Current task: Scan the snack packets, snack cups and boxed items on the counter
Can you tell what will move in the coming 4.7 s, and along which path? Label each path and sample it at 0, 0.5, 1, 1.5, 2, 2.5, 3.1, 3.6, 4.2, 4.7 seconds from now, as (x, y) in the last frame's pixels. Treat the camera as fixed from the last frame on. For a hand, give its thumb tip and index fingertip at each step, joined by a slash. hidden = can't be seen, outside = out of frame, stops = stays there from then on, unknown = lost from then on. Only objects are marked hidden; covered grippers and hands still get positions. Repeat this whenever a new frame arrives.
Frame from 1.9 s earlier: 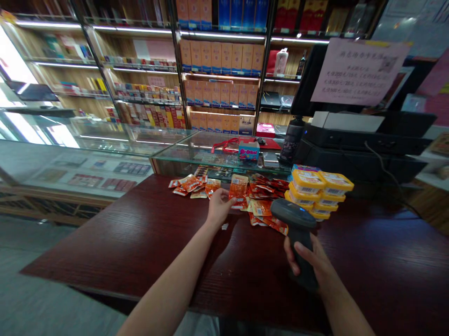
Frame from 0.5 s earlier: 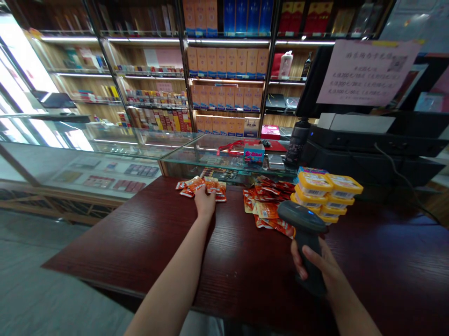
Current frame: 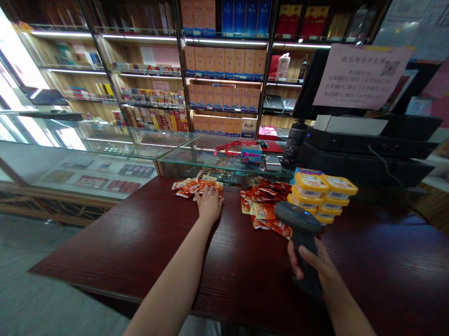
orange snack packet: hidden hidden hidden hidden (244, 186) (246, 192) (246, 191) (196, 183) (208, 185) (205, 184)
left hand: (222, 199)/(222, 194) (232, 200)/(236, 195) (265, 183)/(269, 182) (267, 179)/(272, 180) (245, 196)/(241, 200) (248, 202)/(244, 200) (247, 201)/(244, 195) (202, 183)/(198, 183) (216, 187)/(216, 182) (260, 190)/(267, 188)
right hand: (298, 246)/(288, 236) (298, 241)/(288, 232) (297, 235)/(288, 229) (298, 233)/(287, 226) (299, 238)/(289, 230) (298, 240)/(289, 233) (300, 243)/(288, 233) (297, 243)/(287, 232) (296, 241)/(285, 229) (300, 234)/(290, 227)

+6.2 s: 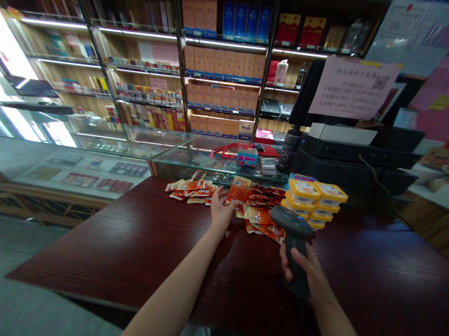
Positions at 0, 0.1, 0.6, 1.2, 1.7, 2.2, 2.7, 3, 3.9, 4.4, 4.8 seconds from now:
dark gray handheld barcode scanner: (295, 242) (295, 243) (297, 243) (296, 243) (294, 245) (294, 245) (300, 238) (309, 240) (297, 249) (288, 259) (294, 259)
orange snack packet: (239, 190) (239, 192) (241, 197) (238, 197) (210, 205) (183, 213) (177, 207) stops
orange snack packet: hidden hidden hidden hidden hidden hidden (261, 216) (261, 216) (237, 230) (239, 224) (240, 225)
left hand: (238, 200)/(227, 190) (238, 202)/(233, 196) (239, 205)/(235, 204) (237, 204)/(234, 201) unknown
right hand: (290, 249)/(279, 234) (291, 252)/(278, 236) (293, 252)/(284, 243) (291, 249)/(281, 233) (290, 249)/(281, 240) (288, 249)/(281, 244) (299, 237)/(286, 233) (308, 238)/(296, 232) (296, 245)/(283, 244) (276, 262)/(276, 262) (282, 262)/(280, 260)

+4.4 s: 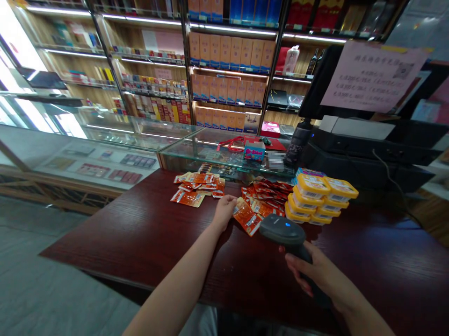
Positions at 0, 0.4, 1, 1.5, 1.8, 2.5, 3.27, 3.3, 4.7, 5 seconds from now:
dark gray handheld barcode scanner: (295, 249) (301, 250) (305, 241) (309, 246) (312, 244) (313, 241) (300, 241) (301, 241) (302, 240) (298, 242)
orange snack packet: (246, 216) (246, 216) (204, 197) stops
orange snack packet: hidden hidden (263, 209) (263, 209) (263, 209) (268, 209) (250, 207) (250, 207) (187, 187) (172, 196)
left hand: (239, 201)/(238, 202) (240, 201)/(238, 203) (196, 190)/(198, 191) (211, 207)/(213, 205) (224, 207)/(227, 204) (268, 213)/(255, 205) (248, 209)/(240, 199) (248, 210)/(240, 199) (181, 190)/(173, 184) (179, 196)/(172, 191)
right hand: (283, 252)/(282, 252) (290, 252)/(287, 251) (306, 244)/(299, 247) (311, 246)/(298, 243) (314, 243)/(299, 239) (315, 240)/(302, 238) (288, 245)/(287, 240) (287, 246)/(286, 240) (302, 239)/(297, 246) (298, 241)/(287, 237)

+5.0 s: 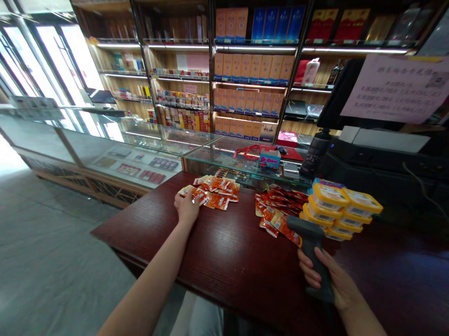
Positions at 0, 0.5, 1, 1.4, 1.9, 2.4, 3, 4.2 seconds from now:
orange snack packet: (192, 194) (201, 192) (201, 192) (201, 192) (201, 192) (201, 192) (201, 192) hidden
orange snack packet: (274, 218) (274, 218) (274, 218) (281, 218) (262, 205) (260, 209) (251, 202) (222, 195)
left hand: (198, 195)/(192, 190) (210, 200)/(198, 190) (269, 223)/(266, 217) (275, 217)/(271, 219) (251, 196)/(248, 200) (248, 196)/(246, 199) (234, 193)/(234, 196) (230, 210)/(230, 199)
right hand: (311, 249)/(299, 243) (312, 248)/(301, 245) (318, 244)/(304, 239) (320, 243)/(307, 240) (304, 244)/(297, 240) (304, 248)/(301, 247) (306, 239)/(293, 235) (310, 246)/(297, 241)

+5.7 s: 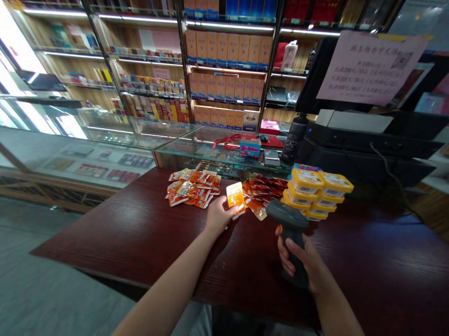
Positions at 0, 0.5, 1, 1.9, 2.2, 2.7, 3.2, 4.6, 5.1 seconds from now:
orange snack packet: (236, 200) (237, 200) (210, 197) (193, 205) (193, 209) stops
orange snack packet: hidden hidden hidden hidden hidden hidden (251, 179) (239, 190) (238, 191)
left hand: (240, 209)/(235, 203) (239, 209)/(236, 202) (209, 196)/(210, 196) (199, 208)/(201, 202) (212, 203)/(215, 199) (241, 193)/(242, 191) (251, 177)/(255, 177) (238, 202)/(234, 201) (237, 202)/(233, 201)
right hand: (284, 240)/(279, 234) (285, 241)/(277, 232) (283, 240)/(276, 232) (285, 239)/(277, 232) (286, 235)/(278, 230) (289, 232)/(281, 227) (288, 231)/(279, 226) (292, 239)/(282, 234) (293, 240)/(281, 233)

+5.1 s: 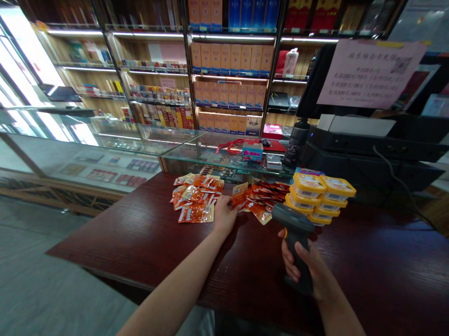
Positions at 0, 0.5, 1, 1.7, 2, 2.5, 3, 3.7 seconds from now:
dark gray handheld barcode scanner: (297, 241) (295, 241) (294, 241) (293, 237) (294, 236) (295, 238) (304, 235) (303, 235)
orange snack packet: (240, 195) (215, 189) (191, 183) (197, 182) stops
dark red snack packet with white label: hidden hidden hidden hidden (257, 180) (240, 179) (243, 193) (244, 193)
right hand: (294, 243)/(283, 237) (291, 245)/(283, 236) (290, 243)/(281, 235) (291, 238)/(279, 231) (292, 238)/(280, 230) (292, 239)/(282, 231) (299, 235)/(289, 226) (299, 235)/(290, 230)

